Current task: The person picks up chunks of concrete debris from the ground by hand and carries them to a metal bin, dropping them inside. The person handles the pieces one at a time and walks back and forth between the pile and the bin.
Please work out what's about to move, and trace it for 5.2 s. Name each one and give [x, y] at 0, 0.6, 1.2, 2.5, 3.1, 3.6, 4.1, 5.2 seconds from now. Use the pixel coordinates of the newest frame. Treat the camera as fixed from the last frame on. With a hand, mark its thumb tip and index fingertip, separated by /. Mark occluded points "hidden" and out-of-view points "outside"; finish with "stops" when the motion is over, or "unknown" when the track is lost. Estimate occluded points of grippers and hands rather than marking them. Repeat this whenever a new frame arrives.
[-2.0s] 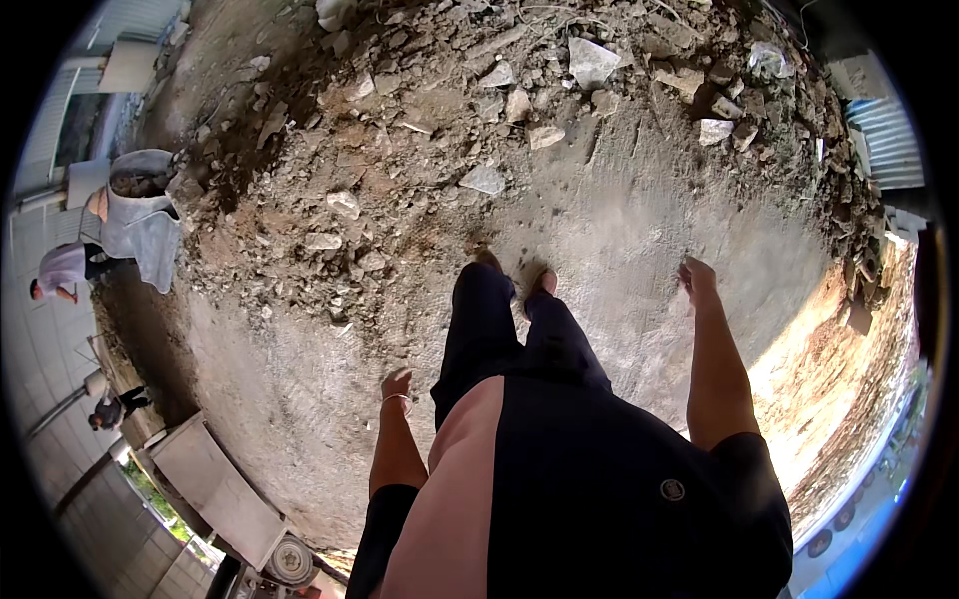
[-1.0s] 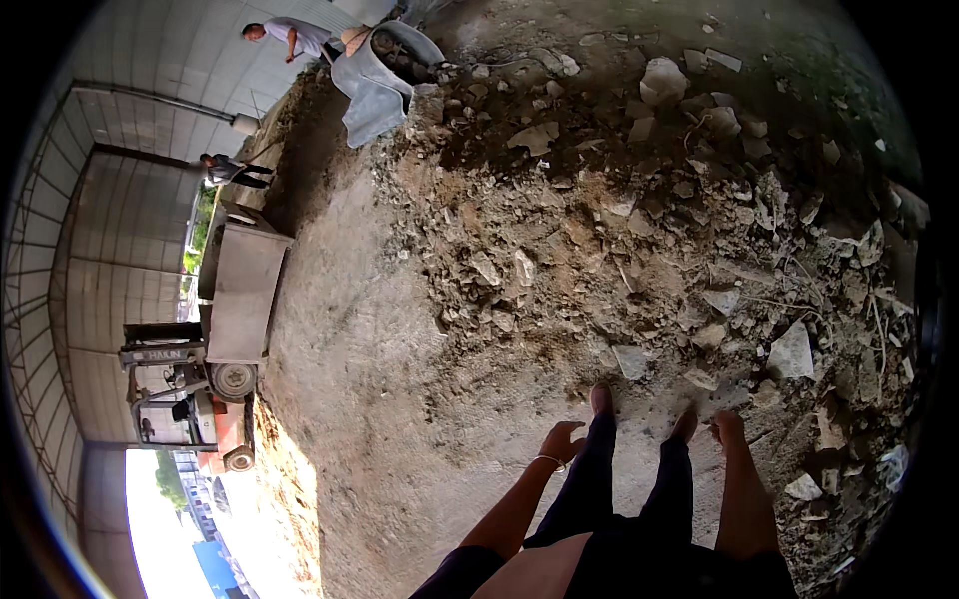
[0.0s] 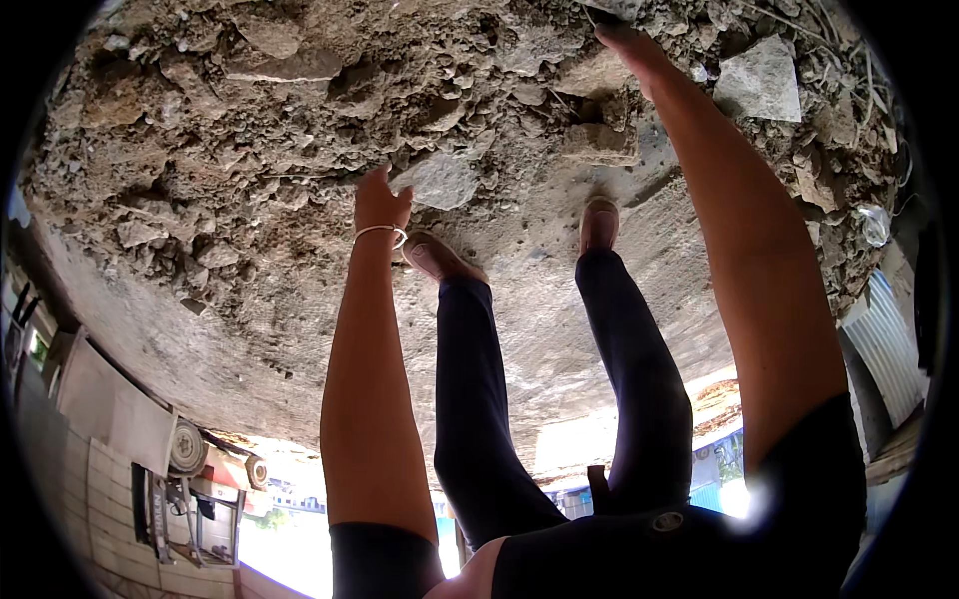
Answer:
flat gray concrete slab: [439, 180] [454, 191] [503, 209] hidden outside [333, 582] [324, 574] [210, 528]
rough brown concrete lump: [590, 76] [582, 97] [591, 100] hidden [390, 585] [410, 555] [348, 575] [220, 529]
small tan concrete block: [599, 144] hidden hidden [611, 167] [750, 358] [564, 532] [279, 540] [126, 448]
left hand: [409, 189]/[387, 165] [445, 207]/[426, 206] [501, 238]/[482, 219] unknown
right hand: [594, 34]/[618, 33] [596, 132]/[593, 73] [603, 143]/[611, 78] [631, 195]/[639, 161] [745, 366]/[756, 335] [596, 493]/[639, 437] [284, 521]/[280, 509] [127, 440]/[122, 430]

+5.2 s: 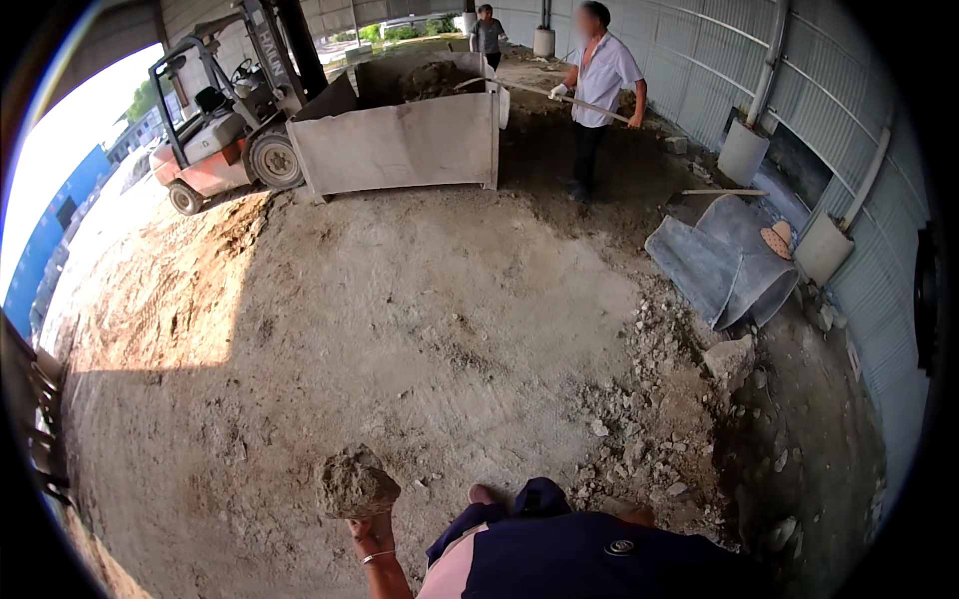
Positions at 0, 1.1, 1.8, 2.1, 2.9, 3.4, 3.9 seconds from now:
flat gray concrete slab: [360, 455] [325, 228] [334, 167] [338, 146] hidden hidden hidden
rough brown concrete lump: [357, 485] [318, 239] [326, 174] [331, 151] hidden hidden hidden
small tan concrete block: [611, 506] [491, 267] [450, 201] [406, 93] hidden hidden hidden
left hand: [371, 522]/[353, 494] [326, 245]/[322, 244] [327, 177]/[323, 179] [332, 152]/[329, 156] [371, 76]/[375, 77] [424, 117]/[434, 123] [418, 171]/[416, 172]
right hand: [616, 517]/[625, 518] [505, 264]/[517, 269] [453, 193]/[460, 200] [417, 95]/[419, 100] [413, 199]/[412, 201] [418, 211]/[418, 212] [421, 242]/[420, 241]

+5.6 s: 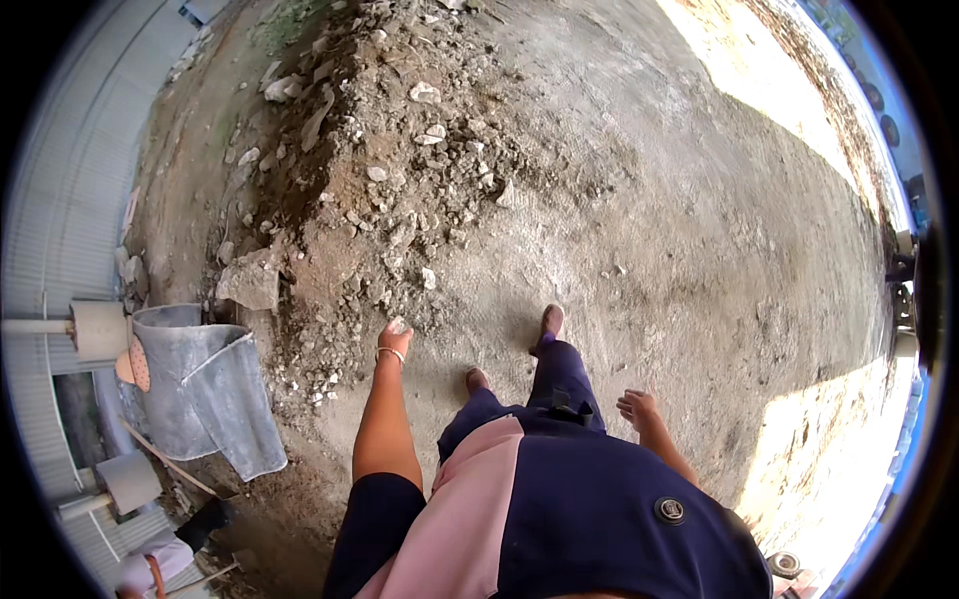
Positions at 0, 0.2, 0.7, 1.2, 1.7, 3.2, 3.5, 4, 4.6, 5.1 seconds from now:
left hand: [412, 331]/[399, 319] [451, 279]/[439, 268] [463, 283]/[455, 289] [493, 131]/[484, 135] [505, 108]/[498, 114] outside/[475, 6] [467, 2]/[466, 10] [423, 19]/[436, 27] [410, 18]/[409, 27] [420, 16]/[417, 27]
right hand: [627, 395]/[625, 391] [642, 386]/[641, 386] [653, 150]/[649, 151] [672, 141]/[669, 144] [624, 29]/[622, 32] [414, 19]/[412, 20] [415, 23]/[415, 22] [418, 18]/[418, 22] [418, 15]/[424, 18] [423, 12]/[426, 14]

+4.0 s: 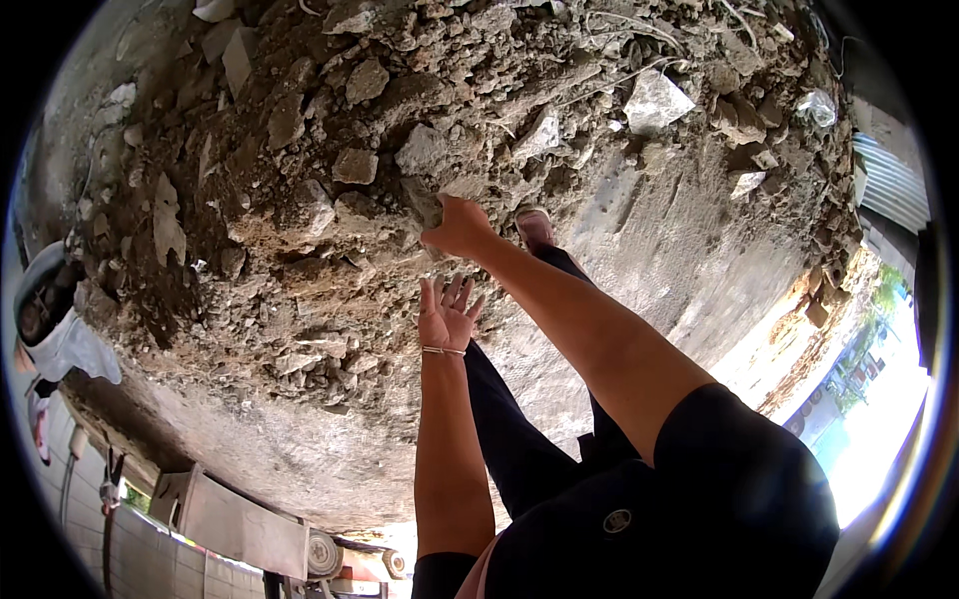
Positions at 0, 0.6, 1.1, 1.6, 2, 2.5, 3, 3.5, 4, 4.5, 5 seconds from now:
thick triangular concrete chunk: [424, 207] [401, 257] [423, 275] [430, 440] [468, 511] [456, 531] [455, 525] [473, 502] [397, 539] [364, 537] [330, 543]
oblong concrete slab: hidden hidden [544, 106] [623, 148] [661, 204] [560, 377] [358, 471] [296, 519] [282, 523] [253, 519] [249, 528]
left hand: [421, 285]/[443, 277] [391, 273]/[381, 255] [413, 291]/[394, 275] [435, 457]/[416, 448] [468, 524]/[458, 513] [460, 536]/[455, 531] [465, 531]/[466, 527] [482, 509]/[481, 506] [399, 544]/[404, 539] [371, 541]/[371, 540] [334, 546]/[337, 545]
right hand: [431, 241]/[440, 211] [528, 96]/[531, 108] [550, 92]/[551, 98] [656, 139]/[646, 140] [703, 194]/[692, 192] [588, 379]/[581, 374] [354, 475]/[363, 470] [284, 525]/[289, 517] [269, 525]/[273, 525] [245, 523]/[248, 517] [247, 533]/[247, 529]

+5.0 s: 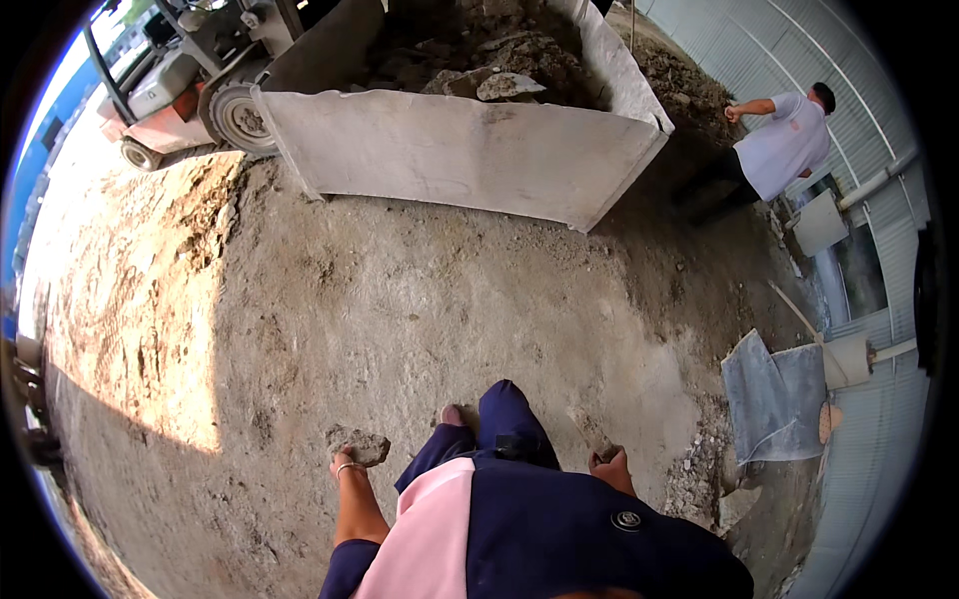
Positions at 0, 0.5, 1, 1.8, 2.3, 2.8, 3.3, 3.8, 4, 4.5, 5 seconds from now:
thick triangular concrete chunk: [358, 445] [357, 274] [340, 131] hidden hidden hidden hidden hidden hidden hidden hidden
oblong concrete slab: [592, 436] [576, 267] [425, 25] hidden hidden hidden hidden hidden hidden hidden hidden
left hand: [348, 451]/[343, 451] [348, 277]/[345, 273] [328, 133]/[326, 134] [478, 151]/[501, 128] [475, 242]/[489, 225] [605, 320]/[606, 313] [614, 523]/[627, 522] [622, 491]/[627, 479] [618, 541]/[620, 532] outside outside
right hand: [607, 454]/[604, 451] [600, 264]/[599, 275] [454, 27]/[461, 31] [467, 319]/[470, 328] [464, 422]/[463, 425] [470, 501]/[464, 497] [415, 507]/[416, 506] outside outside outside outside

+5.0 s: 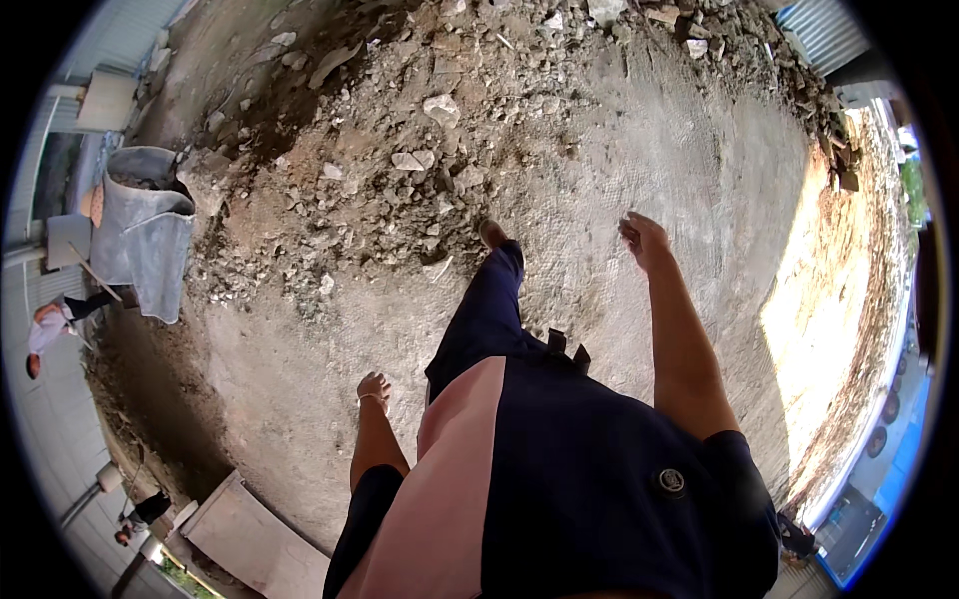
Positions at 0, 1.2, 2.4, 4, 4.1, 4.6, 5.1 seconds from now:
pale angular concrete chunk: [441, 109] [441, 109] [434, 130] [427, 357] [436, 379] [388, 455] [422, 526]
thin brown concrete shard: hidden hidden hidden [499, 76] [499, 79] [371, 256] [269, 397]
left hand: [381, 373]/[373, 370] [448, 140]/[442, 140] [421, 111]/[417, 124] [409, 341]/[404, 344] [427, 385]/[425, 382] [384, 482]/[380, 478] [415, 551]/[413, 546]
right hand: [632, 225]/[628, 219] [471, 103]/[472, 94] [453, 89]/[458, 93] [499, 61]/[496, 62] [505, 67]/[503, 65] [386, 234]/[394, 224] [263, 395]/[270, 386]

